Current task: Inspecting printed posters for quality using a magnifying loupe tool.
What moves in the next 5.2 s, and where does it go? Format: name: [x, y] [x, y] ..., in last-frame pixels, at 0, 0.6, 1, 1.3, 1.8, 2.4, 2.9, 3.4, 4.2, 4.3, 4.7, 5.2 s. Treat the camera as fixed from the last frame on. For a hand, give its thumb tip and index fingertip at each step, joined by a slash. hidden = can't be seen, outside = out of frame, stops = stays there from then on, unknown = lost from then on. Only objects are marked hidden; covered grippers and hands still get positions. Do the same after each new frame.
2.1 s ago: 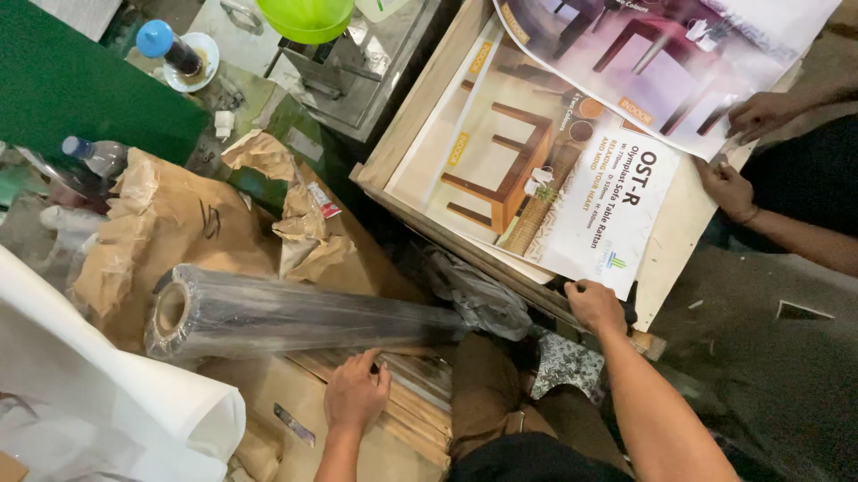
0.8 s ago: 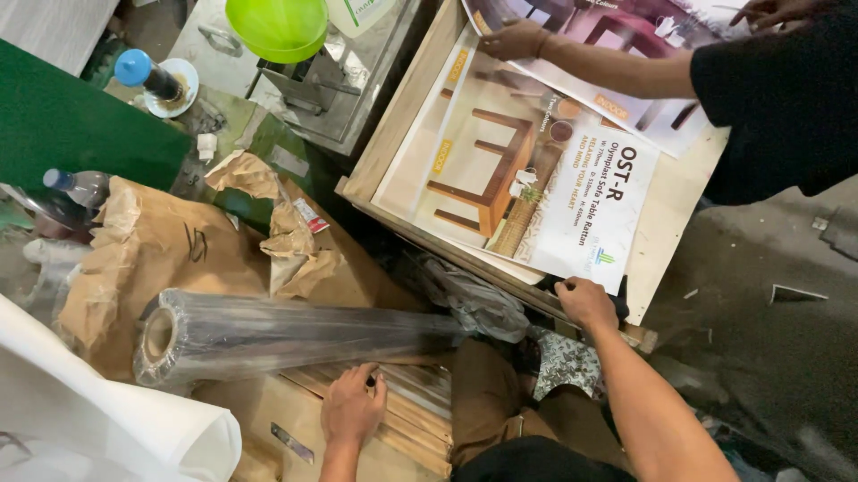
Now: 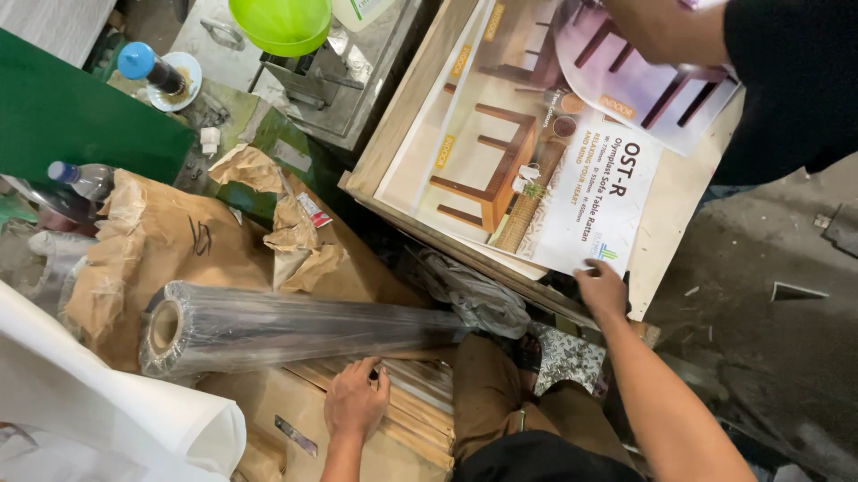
OST-R poster with brown table: [528, 158] [526, 135] [529, 120] [533, 134] [528, 145] [520, 125] [521, 126] [524, 122] [518, 136] [519, 138] [525, 129] [525, 129]
small black loupe: [374, 374] [379, 379] [384, 382] [387, 382] [385, 389] hidden hidden [461, 205] hidden hidden hidden hidden
left hand: [384, 370]/[379, 362] [388, 376]/[382, 367] [393, 378]/[384, 368] [398, 377]/[390, 368] [394, 386]/[385, 374] [470, 218]/[459, 212] [465, 192]/[454, 194] [467, 193]/[456, 199] stops
right hand: [576, 272]/[587, 262] [588, 264]/[623, 247] [579, 232]/[581, 220] [561, 219]/[560, 208] [541, 272]/[548, 264] [535, 256]/[552, 243] [537, 261]/[546, 252] [532, 264]/[539, 263] [539, 264]/[541, 266] [536, 258]/[534, 256] [531, 255]/[539, 230] [532, 256]/[543, 229]

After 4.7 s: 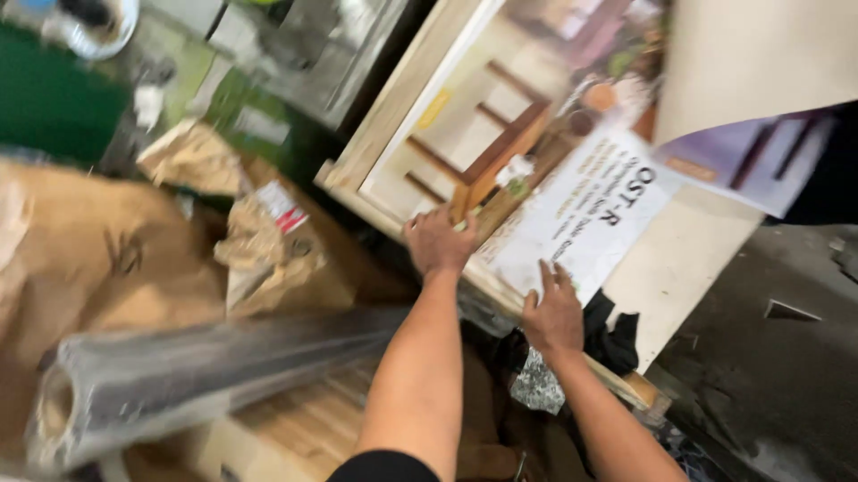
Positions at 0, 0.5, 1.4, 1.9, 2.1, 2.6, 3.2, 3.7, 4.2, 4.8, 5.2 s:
left hand: [469, 212]/[451, 207] [474, 211]/[457, 208] [473, 211]/[456, 211] [469, 215]/[452, 212] [470, 215]/[451, 214] [469, 215]/[451, 215] stops
right hand: [534, 290]/[548, 259] [536, 291]/[552, 258] [534, 293]/[544, 268] [530, 295]/[539, 271] [530, 294]/[537, 271] [530, 295]/[535, 278] [531, 297]/[534, 283] stops

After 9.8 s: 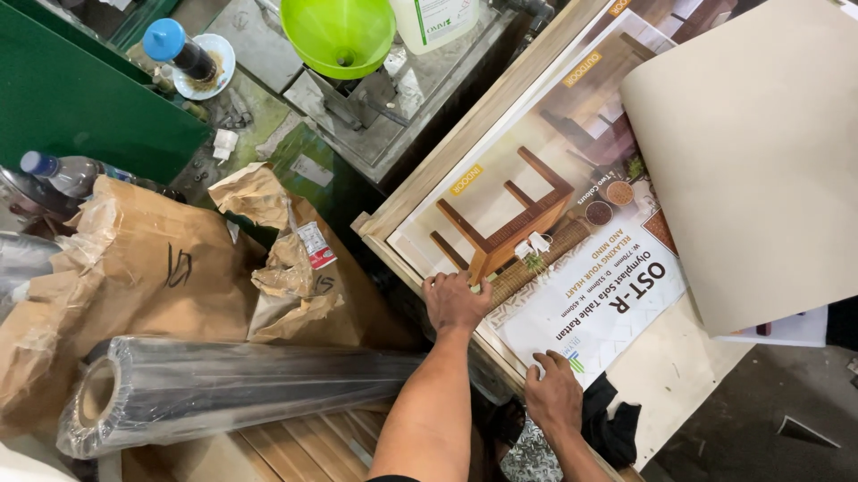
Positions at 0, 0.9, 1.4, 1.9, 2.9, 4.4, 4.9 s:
left hand: [485, 279]/[466, 278] [472, 284]/[469, 281] [468, 285]/[463, 285] [463, 284]/[460, 285] [471, 279]/[460, 287] stops

